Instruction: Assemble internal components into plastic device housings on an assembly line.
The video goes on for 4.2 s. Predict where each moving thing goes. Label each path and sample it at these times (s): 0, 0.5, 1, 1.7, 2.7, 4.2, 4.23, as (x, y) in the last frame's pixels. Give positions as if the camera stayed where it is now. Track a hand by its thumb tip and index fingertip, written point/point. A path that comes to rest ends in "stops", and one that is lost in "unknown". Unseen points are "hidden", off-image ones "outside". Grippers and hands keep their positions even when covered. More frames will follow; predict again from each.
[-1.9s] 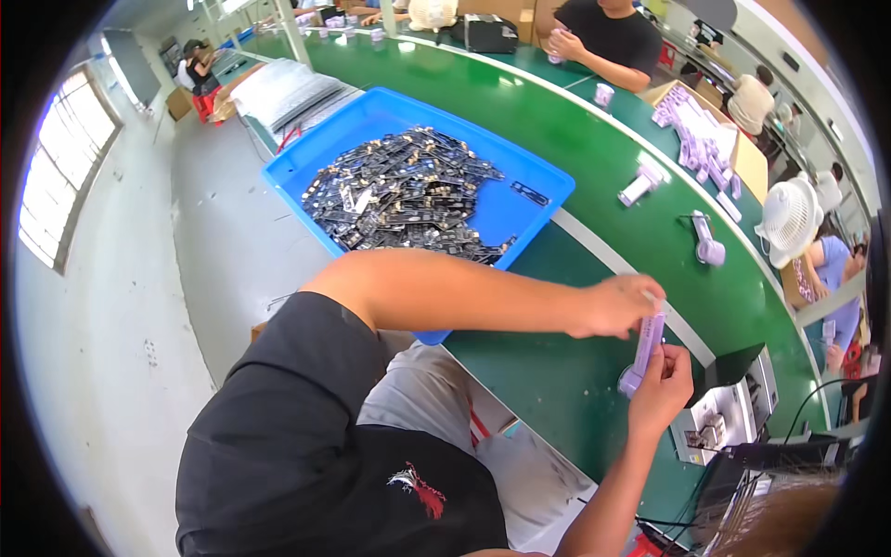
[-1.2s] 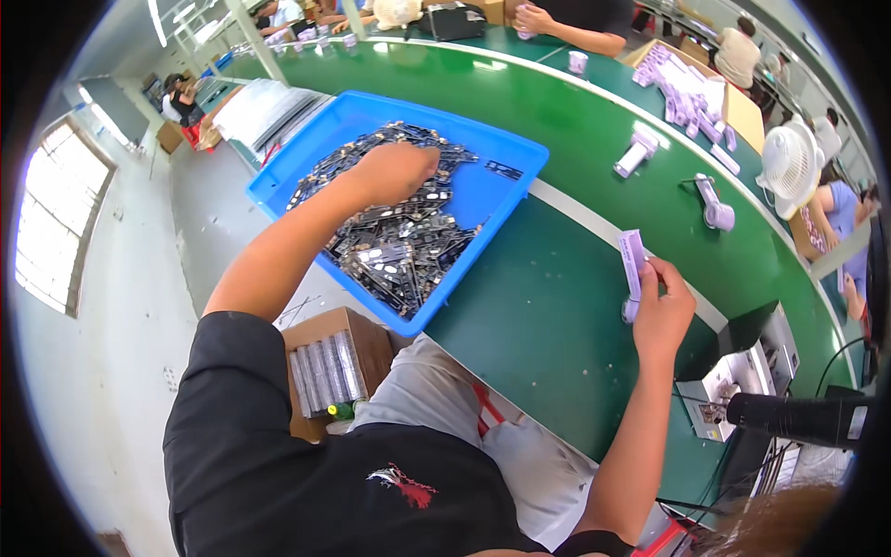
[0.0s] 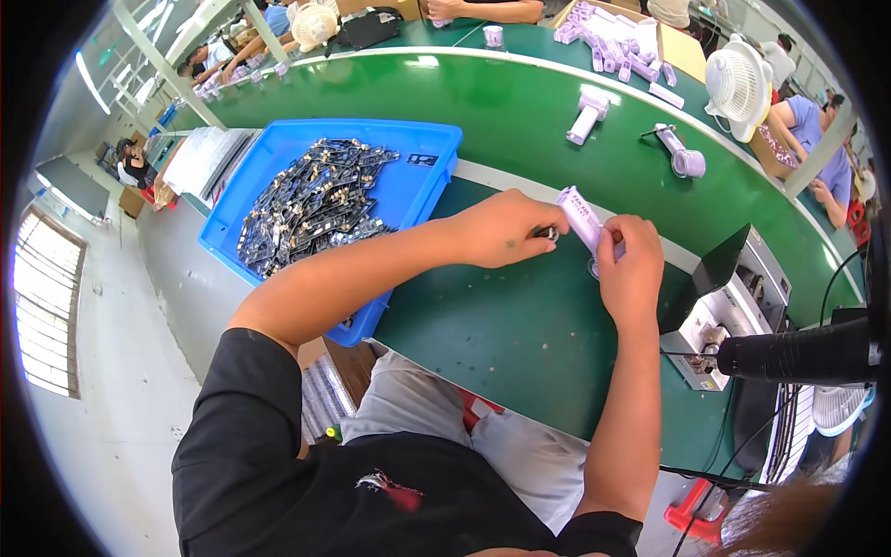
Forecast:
lilac fan housing: (588, 230) (594, 254) (593, 253) (587, 262) (587, 116) stops
lilac fan housing: (588, 116) (588, 116) (588, 116) (588, 116) (588, 116) (628, 369) (626, 370)
black electric screwdriver: (796, 355) (796, 355) (796, 355) (796, 355) (796, 355) (840, 359) (842, 364)
small black circuit board: (548, 233) (587, 224) (590, 234) (587, 227) (616, 119) stops
left hand: (547, 249)/(559, 235) (580, 240)/(600, 225) (578, 244)/(595, 228) (584, 249)/(599, 219) (644, 184)/(638, 167) (634, 378)/(675, 366) (633, 379)/(674, 367)
right hand: (607, 235)/(611, 234) (597, 240)/(597, 242) (594, 248)/(592, 249) (596, 236)/(595, 239) (610, 223)/(610, 227) (839, 319)/(865, 295) (841, 323)/(867, 298)

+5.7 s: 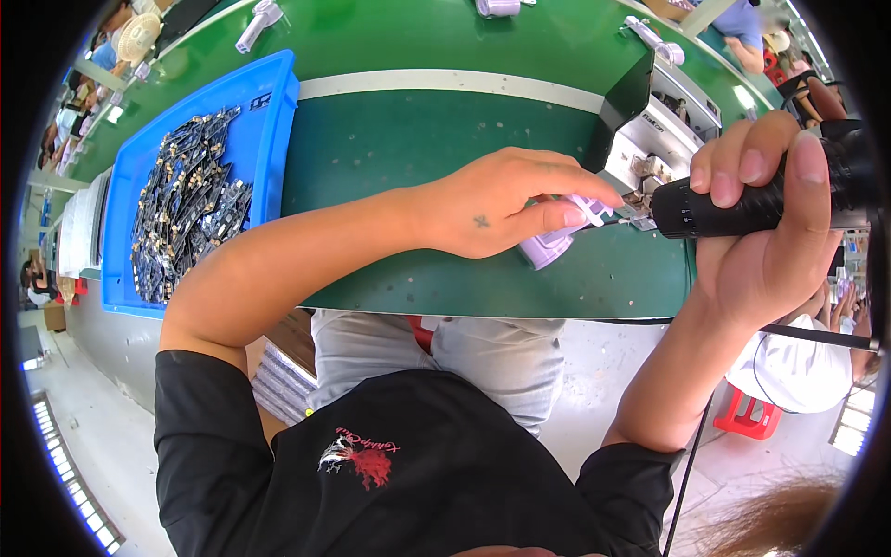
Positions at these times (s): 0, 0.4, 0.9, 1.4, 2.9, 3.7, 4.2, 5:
lilac fan housing: (561, 233) (561, 232) (563, 232) (565, 232) (552, 235) (451, 212) (436, 168) (431, 173)
black electric screwdriver: (766, 192) (762, 188) (763, 183) (757, 160) (798, 180) (788, 175) stops
small black circuit board: (260, 100) (260, 100) (260, 100) (260, 100) (260, 100) (260, 100) (260, 100) (275, 118)
left hand: (574, 216)/(610, 204) (574, 217)/(611, 204) (575, 219)/(610, 202) (574, 220)/(606, 203) (571, 236)/(606, 208) (447, 144)/(467, 111) (268, 108)/(266, 86) (292, 129)/(287, 117)
right hand: (810, 166)/(801, 82) (806, 169)/(803, 63) (785, 138)/(772, 52) (769, 133)/(760, 48) (803, 251)/(773, 101) (460, 168)/(462, 155) (444, 131)/(448, 135) (442, 136)/(441, 139)

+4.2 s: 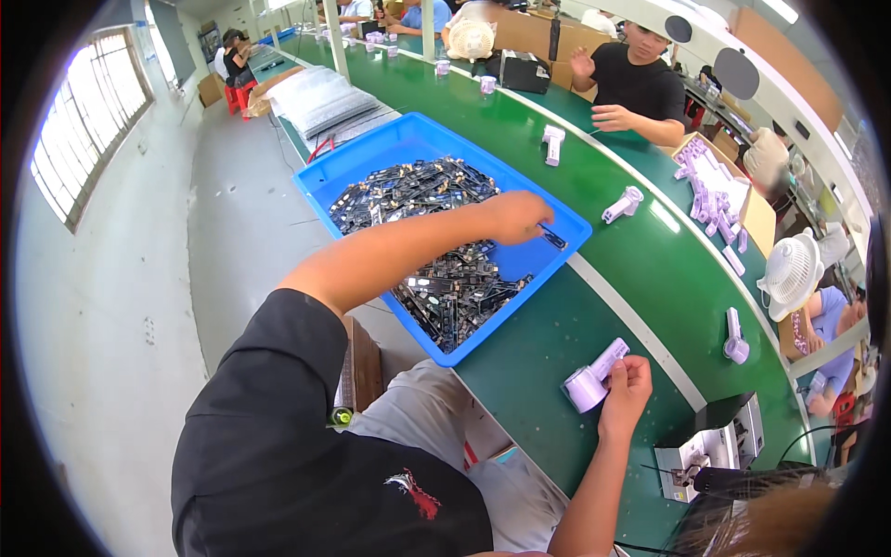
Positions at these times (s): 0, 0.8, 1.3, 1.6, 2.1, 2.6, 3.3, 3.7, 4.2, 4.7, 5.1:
lilac fan housing: (594, 377) (592, 379) (603, 376) (601, 375) (603, 372) (601, 375) (603, 375) (693, 323) (721, 308) stops
lilac fan housing: (622, 205) (622, 205) (622, 205) (622, 205) (622, 205) (622, 205) (622, 205) (622, 205) (674, 241) (673, 347) (695, 422)
small black circuit board: (553, 237) (543, 253) (623, 319) (600, 345) (615, 343) (608, 361) (622, 352) (715, 303) (721, 323) stops
left hand: (541, 239)/(551, 223) (538, 265)/(541, 254) (616, 332)/(615, 314) (594, 359)/(598, 340) (606, 354)/(620, 340) (601, 365)/(617, 359) (609, 361)/(645, 340) (633, 331)/(648, 303) (629, 337)/(643, 313) (616, 380)/(658, 346) (643, 457)/(663, 429)
right hand: (617, 362)/(617, 366) (616, 364)/(613, 365) (625, 363)/(624, 365) (620, 364)/(619, 364) (615, 366)/(614, 365) (610, 368)/(608, 367) (623, 363)/(621, 364) (705, 308)/(711, 307) (644, 276)/(658, 261) (671, 373)/(687, 361) (760, 488)/(787, 459)

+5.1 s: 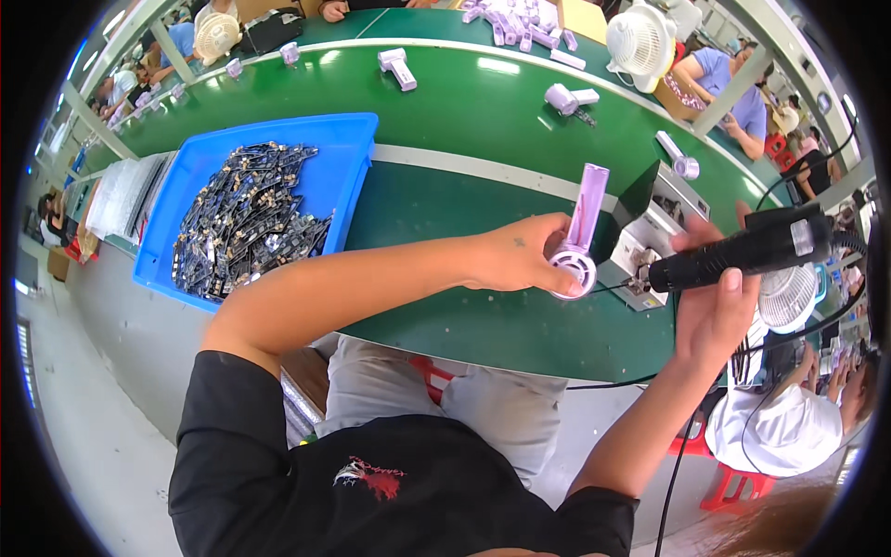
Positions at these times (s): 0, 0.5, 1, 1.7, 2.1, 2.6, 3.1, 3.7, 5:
lilac fan housing: (581, 234) (572, 283) (569, 291) (568, 295) (567, 295) (571, 295) (544, 284) (433, 259) (453, 231)
black electric screwdriver: (741, 252) (776, 260) (754, 316) (712, 290) (702, 279) (719, 284) (731, 267) stops
left hand: (573, 293)/(580, 251) (549, 317)/(560, 281) (558, 328)/(579, 290) (557, 331)/(577, 293) (557, 331)/(576, 292) (556, 329)/(572, 289) (549, 344)/(563, 301) (466, 297)/(450, 242) (305, 178)/(304, 163)
right hand: (737, 264)/(750, 214) (759, 226)/(790, 212) (786, 296)/(768, 291) (748, 212)/(711, 233) (720, 256)/(695, 262) (723, 263)/(706, 259) (712, 342)/(727, 330) (492, 245)/(497, 250) (481, 204)/(478, 208)

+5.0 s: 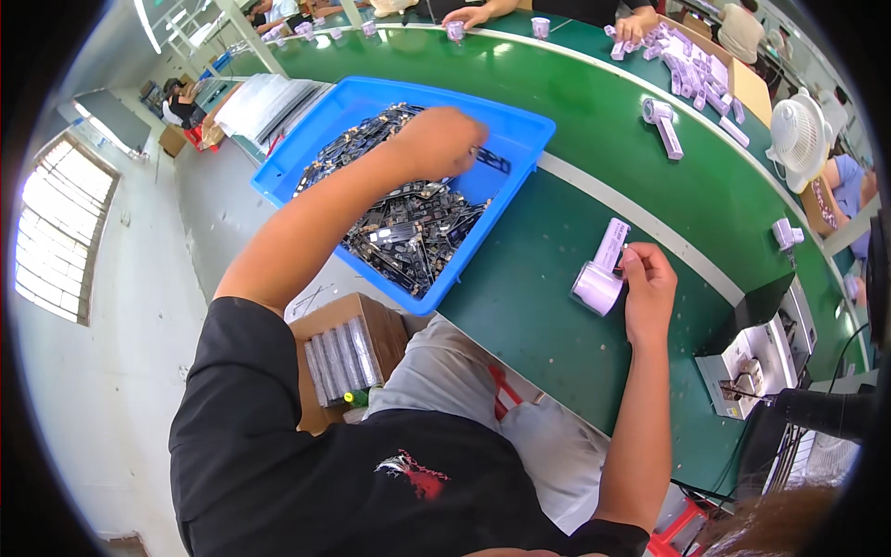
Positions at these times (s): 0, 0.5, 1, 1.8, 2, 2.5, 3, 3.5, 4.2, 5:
lilac fan housing: (603, 270) (607, 273) (610, 270) (609, 269) (608, 270) (608, 271) (605, 275) (607, 275) (643, 180) (696, 156)
lilac fan housing: (663, 127) (663, 127) (663, 127) (663, 127) (663, 127) (663, 127) (663, 127) (663, 127) (663, 127) (727, 171)
small black circuit board: (491, 160) (554, 152) (621, 242) (616, 252) (615, 252) (616, 256) (615, 262) (617, 263) (671, 208) (710, 164)
left hand: (467, 158)/(470, 143) (548, 172)/(554, 147) (599, 260)/(619, 240) (598, 267)/(619, 252) (598, 268)/(617, 252) (596, 269)/(614, 254) (595, 274)/(614, 257) (599, 273)/(618, 258) (616, 205)/(640, 178) (719, 157)/(726, 153)
right hand: (627, 252)/(623, 254) (623, 254)/(623, 255) (617, 263)/(617, 264) (613, 268)/(614, 270) (612, 268)/(614, 271) (611, 269)/(612, 273) (606, 272)/(606, 272) (608, 272)/(609, 270) (638, 249)/(639, 256) (593, 262)/(597, 262)

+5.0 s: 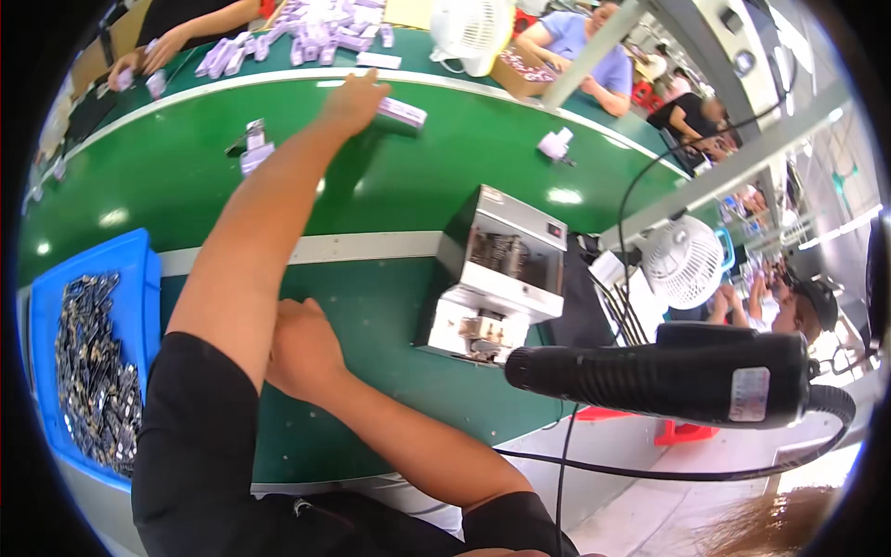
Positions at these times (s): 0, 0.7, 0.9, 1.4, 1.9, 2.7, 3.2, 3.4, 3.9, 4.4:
lilac fan housing: (391, 109) (290, 306) (264, 327) (281, 310) (286, 305) stops
left hand: (378, 99)/(387, 90) (284, 260)/(290, 204) (296, 282)/(297, 218) (312, 310)/(318, 240) stops
right hand: (261, 336)/(266, 333) (267, 335)/(275, 335) (273, 338)/(277, 333) (273, 341)/(271, 311) (274, 341)/(272, 313) stops

